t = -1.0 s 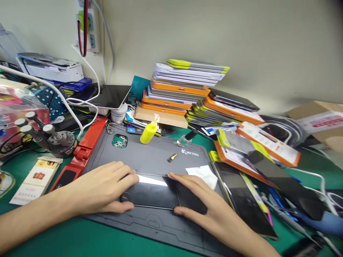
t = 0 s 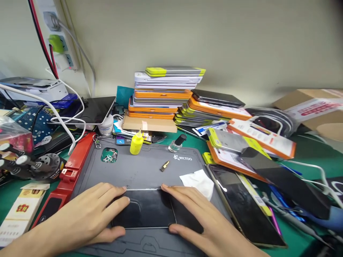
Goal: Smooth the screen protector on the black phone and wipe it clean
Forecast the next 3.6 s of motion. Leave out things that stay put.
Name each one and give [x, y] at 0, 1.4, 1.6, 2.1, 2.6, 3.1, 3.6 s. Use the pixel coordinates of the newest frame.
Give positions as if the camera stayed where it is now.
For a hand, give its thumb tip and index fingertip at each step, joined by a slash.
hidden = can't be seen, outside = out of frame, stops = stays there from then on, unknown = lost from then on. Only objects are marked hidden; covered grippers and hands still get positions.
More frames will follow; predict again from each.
white cleaning wipe: [198, 183] [198, 183] [198, 183] [198, 183] [198, 183] [187, 182] [163, 192]
left hand: [122, 222]/[125, 201] [124, 237]/[129, 198] [110, 192]/[122, 183] [104, 186]/[114, 178] [98, 180]/[107, 171] [100, 185]/[106, 175] [101, 182]/[104, 175]
right hand: [171, 222]/[164, 188] [172, 231]/[161, 207] [170, 226]/[159, 209] [142, 237]/[134, 216] [138, 230]/[120, 196] [184, 204]/[185, 190] [159, 217]/[160, 214]

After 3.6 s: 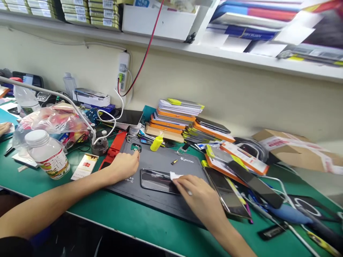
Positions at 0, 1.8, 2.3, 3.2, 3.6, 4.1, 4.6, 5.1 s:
white cleaning wipe: [176, 178] [169, 175] [161, 173] [148, 170] [183, 182] [180, 180] [181, 183] [180, 188]
left hand: [134, 161]/[134, 159] [137, 169]/[135, 165] [137, 170]/[135, 167] [136, 163]/[135, 163] [135, 162]/[133, 164] [135, 161]/[133, 164] [135, 162]/[132, 163] [136, 161]/[133, 161]
right hand: [176, 184]/[176, 183] [164, 181]/[162, 178] unknown

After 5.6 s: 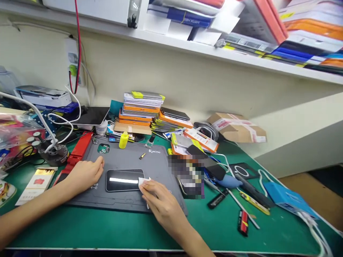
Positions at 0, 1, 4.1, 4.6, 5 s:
left hand: [100, 165]/[98, 166] [100, 170]/[96, 171] outside unknown
right hand: [143, 195]/[136, 188] [136, 202]/[139, 180] unknown

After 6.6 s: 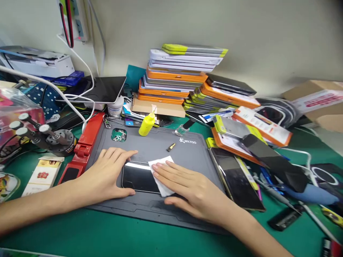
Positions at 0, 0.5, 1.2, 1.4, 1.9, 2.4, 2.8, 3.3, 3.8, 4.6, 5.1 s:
white cleaning wipe: [163, 175] [176, 172] [174, 178] [177, 179] [171, 181] [161, 192] [152, 191] [164, 183] [140, 174] [166, 174] [178, 194]
left hand: [132, 191]/[137, 153] [131, 190]/[136, 161] [130, 187]/[134, 161] [130, 187]/[135, 159] [130, 192]/[135, 163] [124, 156]/[133, 155] [126, 156]/[131, 154] [113, 139]/[126, 146] [112, 138]/[126, 149] [116, 140]/[125, 148] [133, 190]/[138, 159]
right hand: [164, 199]/[153, 174] [175, 190]/[169, 171] [170, 199]/[164, 178] [177, 200]/[165, 188] [160, 199]/[164, 176] [142, 212]/[145, 188] [135, 213]/[139, 188] [150, 204]/[156, 178] [118, 200]/[129, 165] [153, 195]/[158, 167] [191, 210]/[168, 195]

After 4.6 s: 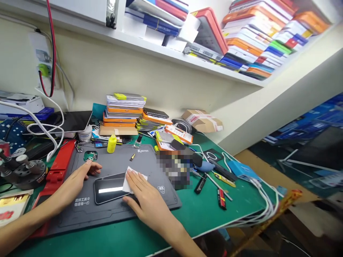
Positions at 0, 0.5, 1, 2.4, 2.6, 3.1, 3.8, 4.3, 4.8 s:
white cleaning wipe: [134, 181] [139, 198] [140, 171] [135, 173] [134, 174] [132, 182] [142, 168] [141, 172] [141, 172]
left hand: [92, 160]/[100, 168] [110, 201]/[112, 174] [105, 203]/[110, 176] [109, 195]/[111, 174] [110, 196]/[111, 175] [109, 199]/[111, 175] [111, 196]/[111, 175] [113, 202]/[107, 175] [109, 202]/[107, 177]
right hand: [126, 199]/[127, 176] [151, 199]/[136, 194] [135, 168]/[132, 168] [138, 178]/[134, 178] [140, 185]/[135, 185] [142, 191]/[135, 191] [148, 170]/[144, 169] [144, 165]/[140, 158] [135, 183]/[129, 172]

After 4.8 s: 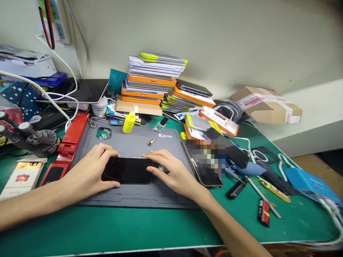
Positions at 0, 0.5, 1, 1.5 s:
left hand: [117, 183]/[117, 158] [118, 179]/[119, 155] [112, 166]/[122, 156] [118, 176]/[123, 165]
right hand: [149, 169]/[143, 157] [147, 172]/[142, 160] [148, 177]/[138, 164] [147, 176]/[140, 165]

